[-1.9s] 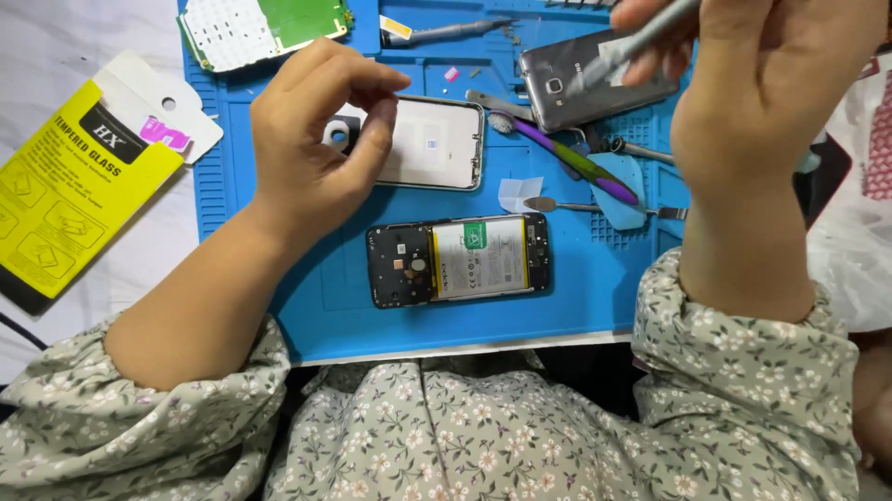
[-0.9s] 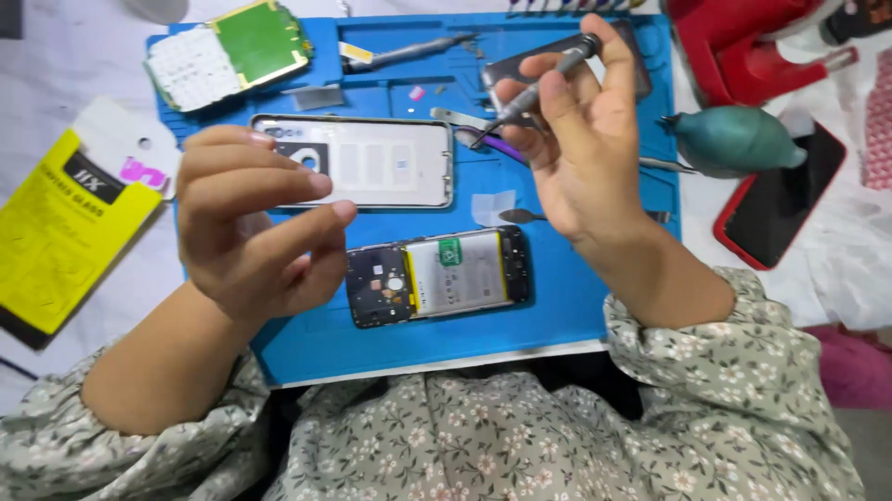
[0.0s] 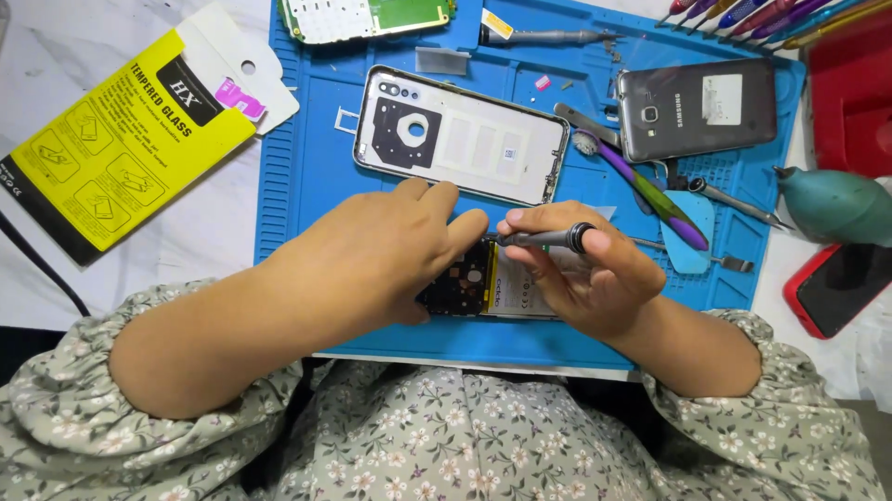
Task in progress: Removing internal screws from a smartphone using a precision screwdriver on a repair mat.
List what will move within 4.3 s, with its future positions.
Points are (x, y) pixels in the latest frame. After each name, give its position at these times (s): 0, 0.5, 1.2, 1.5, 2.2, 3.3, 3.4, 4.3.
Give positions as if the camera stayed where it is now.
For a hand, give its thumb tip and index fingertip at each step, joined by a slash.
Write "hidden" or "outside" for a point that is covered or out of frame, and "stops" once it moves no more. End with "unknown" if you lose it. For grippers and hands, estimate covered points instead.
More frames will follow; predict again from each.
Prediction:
grey precision screwdriver: (544, 238) (538, 249) (537, 249) (548, 250) (533, 239) (536, 236) (539, 234) (548, 256)
phone back cover with white inside: (461, 136) (461, 136) (461, 136) (461, 136) (461, 136) (461, 136) (461, 136) (489, 158)
SIM card tray: (347, 121) (347, 121) (347, 121) (347, 121) hidden (358, 126) (357, 123) (481, 172)
left hand: (409, 316)/(449, 243) (416, 315)/(456, 242) (518, 256)/(524, 234) (537, 282)/(515, 221) (398, 106)/(413, 69) (336, 130)/(339, 112) (340, 136)/(328, 113) (455, 177)/(440, 159)
right hand: (521, 253)/(596, 240) (516, 258)/(572, 264) (528, 260)/(582, 257) (531, 256)/(589, 246) (531, 250)/(559, 234) (516, 248)/(567, 230) (513, 244)/(571, 220) (525, 263)/(580, 265)

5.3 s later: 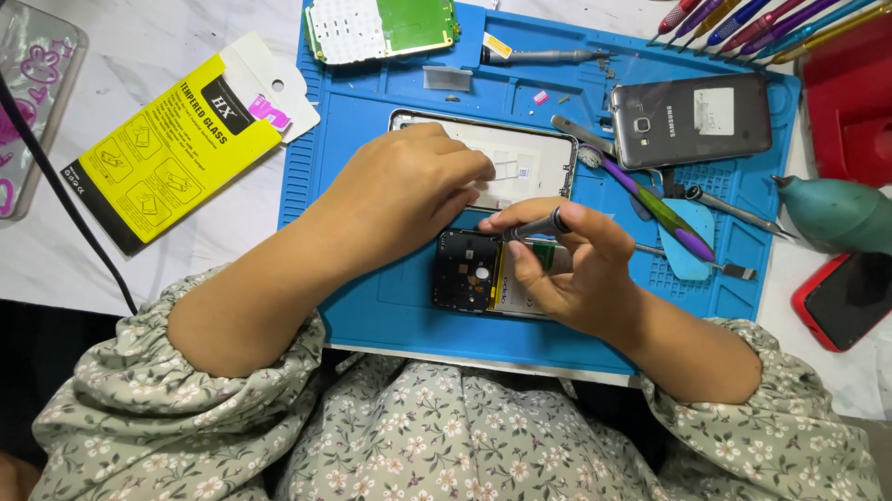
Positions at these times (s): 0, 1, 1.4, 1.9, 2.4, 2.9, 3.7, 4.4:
grey precision screwdriver: (534, 228) (543, 263) (534, 266) (539, 272) (533, 264) (525, 265) (526, 267) (509, 310)
left hand: (474, 190)/(476, 185) (491, 262)/(485, 258) (488, 247)/(491, 247) (489, 162)/(488, 172) (484, 165)/(496, 165) (495, 171)/(524, 163) (505, 229)/(479, 226) (491, 237)/(498, 218)
right hand: (514, 250)/(565, 210) (520, 282)/(581, 257) (508, 281)/(571, 257) (509, 285)/(576, 266) (506, 277)/(567, 263) (500, 275)/(542, 273) (520, 278)/(546, 266) (497, 313)/(514, 326)

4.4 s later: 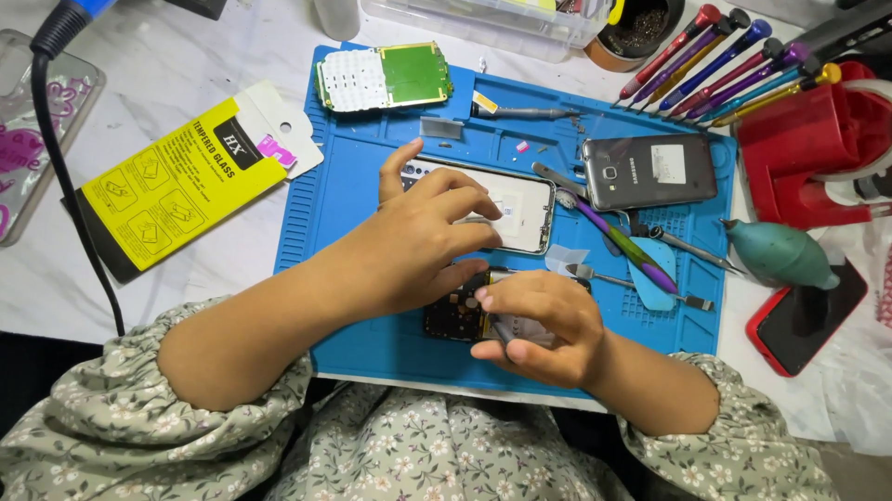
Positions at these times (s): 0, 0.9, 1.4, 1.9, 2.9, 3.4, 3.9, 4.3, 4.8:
grey precision screwdriver: (502, 331) (514, 293) (515, 290) (516, 289) (521, 292) (563, 292) (523, 296) (524, 295) (512, 291)
left hand: (481, 268)/(487, 251) (479, 266)/(498, 253) (485, 285)/(494, 270) (470, 305)/(487, 289) (482, 299)/(487, 296) (483, 277)/(475, 277) (471, 272)/(470, 278) (470, 270)/(472, 279) (478, 276)/(477, 281)
right hand: (489, 336)/(508, 343) (508, 311)/(535, 294) (514, 309)/(534, 290) (512, 308)/(534, 290) (519, 307)/(549, 290) (551, 303)/(617, 292) (510, 307)/(549, 294) (514, 305)/(550, 293) (498, 302)/(532, 290)

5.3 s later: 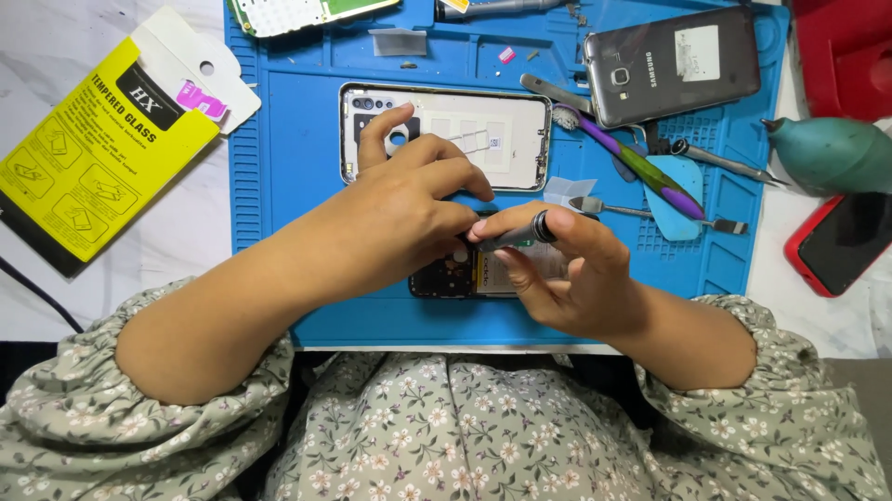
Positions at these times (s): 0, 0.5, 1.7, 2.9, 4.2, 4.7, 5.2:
grey precision screwdriver: (513, 237) (609, 216) (498, 271) (502, 272) (523, 245) (523, 239) (523, 233)
opened smartphone with exposed battery: (498, 257) (498, 257) (498, 257) (499, 256) (508, 240) (508, 240) (516, 241)
left hand: (460, 243)/(474, 233) (469, 179)/(465, 178) (435, 143)/(448, 135) (433, 297)/(445, 225) (493, 245)/(508, 241) (505, 249)/(507, 237) (470, 208)/(481, 193)
right hand: (506, 260)/(554, 217) (576, 234)/(703, 225) (474, 277)/(523, 272) (504, 282)/(516, 286) (515, 266)/(547, 243) (525, 253)/(557, 234) (521, 251)/(551, 216)

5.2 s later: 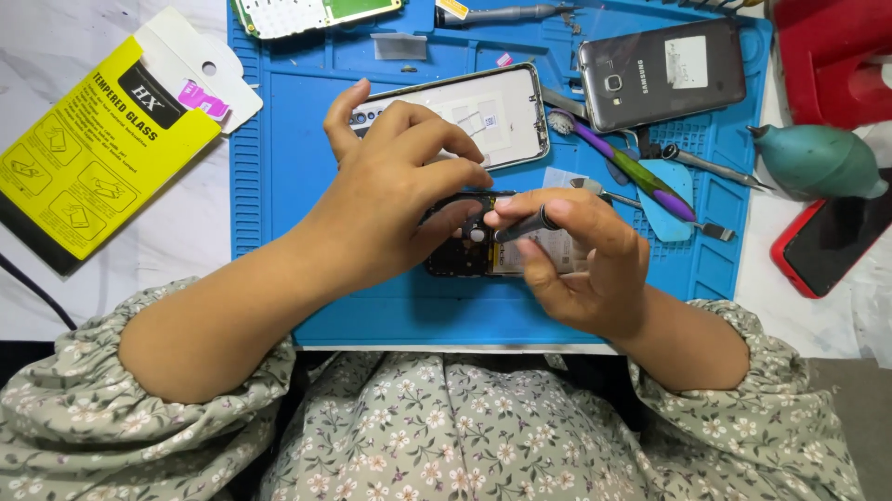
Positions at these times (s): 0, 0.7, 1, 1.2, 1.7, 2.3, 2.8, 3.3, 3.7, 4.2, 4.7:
grey precision screwdriver: (523, 227) (519, 221) (534, 216) (558, 222) (537, 255) (536, 256) (555, 252) (558, 233) (526, 247) (509, 267) (517, 264)
left hand: (469, 205)/(480, 190) (469, 207)/(480, 191) (473, 232)/(484, 210) (478, 261)/(486, 229) (475, 258)/(476, 244) (473, 275)/(471, 271) (481, 273)/(458, 289) (457, 214)/(451, 214) (427, 114)/(441, 108) (436, 121)/(442, 113) (422, 167)/(401, 156)
right hand: (520, 246)/(550, 209) (509, 240)/(545, 207) (514, 238)/(568, 191) (530, 241)/(611, 201) (520, 274)/(574, 235) (514, 270)/(574, 249) (533, 267)/(607, 247) (531, 258)/(607, 213) (505, 269)/(555, 233) (502, 273)/(527, 266) (519, 275)/(541, 257)

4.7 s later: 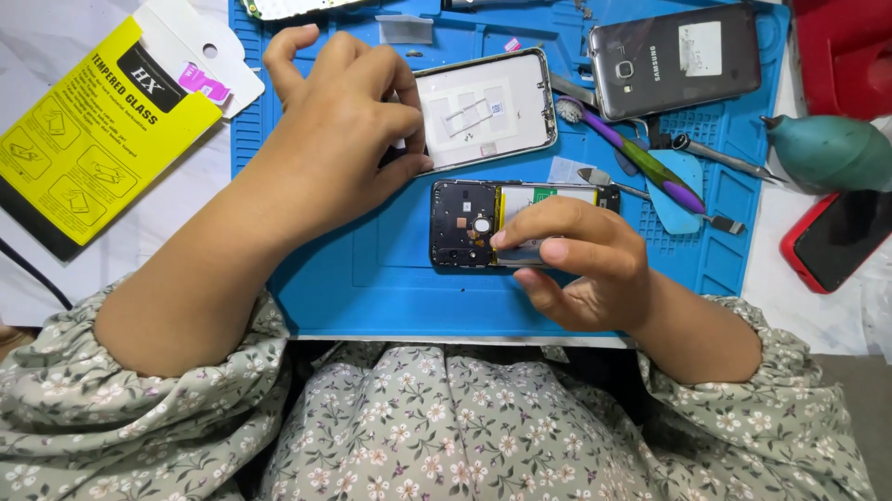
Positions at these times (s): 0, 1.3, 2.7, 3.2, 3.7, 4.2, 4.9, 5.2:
grey precision screwdriver: (523, 256) (523, 242) (530, 236) (588, 242) (608, 223) (603, 226) (587, 214) (542, 239)
left hand: (426, 159)/(406, 147) (384, 109)/(423, 105) (438, 155)/(455, 143) (491, 234)/(483, 228) (465, 278)/(458, 284) (481, 263)/(453, 276) (424, 90)/(445, 79) (432, 271)/(476, 173)
right hand: (524, 268)/(548, 249) (522, 263)/(548, 238) (513, 256)/(551, 217) (554, 254)/(659, 238) (568, 238)/(694, 224) (569, 240)/(688, 226) (555, 229)/(657, 206) (512, 257)/(597, 227)

